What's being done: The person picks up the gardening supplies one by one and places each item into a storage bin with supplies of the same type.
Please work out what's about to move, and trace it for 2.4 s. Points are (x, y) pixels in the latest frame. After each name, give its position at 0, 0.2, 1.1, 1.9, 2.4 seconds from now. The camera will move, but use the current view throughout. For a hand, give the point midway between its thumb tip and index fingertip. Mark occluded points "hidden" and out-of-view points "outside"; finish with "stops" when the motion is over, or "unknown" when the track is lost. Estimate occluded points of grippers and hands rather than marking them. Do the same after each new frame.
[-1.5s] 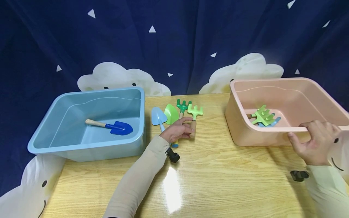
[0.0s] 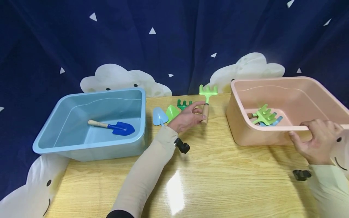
light green rake with wooden handle: (207, 104) (205, 100) (223, 82) (234, 75) (241, 78)
left hand: (207, 110) (206, 105) (222, 89) (234, 83) (240, 86)

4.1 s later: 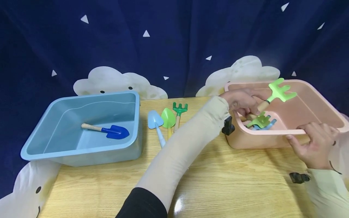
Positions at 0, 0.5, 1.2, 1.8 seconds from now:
light green rake with wooden handle: (268, 101) (268, 98) (268, 94) (251, 115)

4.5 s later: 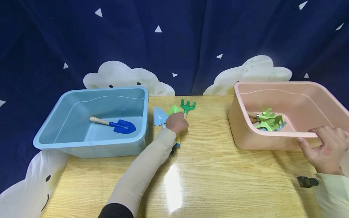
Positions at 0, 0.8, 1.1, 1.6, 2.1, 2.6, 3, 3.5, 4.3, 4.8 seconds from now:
dark green rake with wooden handle: (186, 114) (186, 113) (186, 113) (188, 114) (191, 115) (190, 115) (190, 112) (191, 109) (200, 97) (210, 92)
left hand: (185, 124) (185, 120) (189, 116) (191, 114) (193, 116) (192, 116) (192, 114) (193, 112) (202, 102) (210, 97)

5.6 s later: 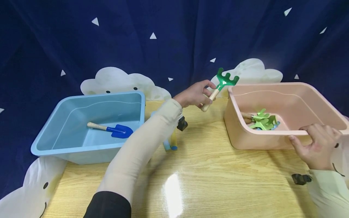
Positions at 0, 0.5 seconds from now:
dark green rake with wooden handle: (216, 91) (234, 90)
left hand: (215, 96) (229, 95)

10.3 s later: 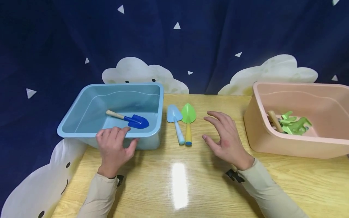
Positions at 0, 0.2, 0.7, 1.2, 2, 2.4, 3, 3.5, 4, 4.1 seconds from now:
right hand: (207, 127) (209, 126) (216, 124) (214, 126) (195, 128) (189, 128) stops

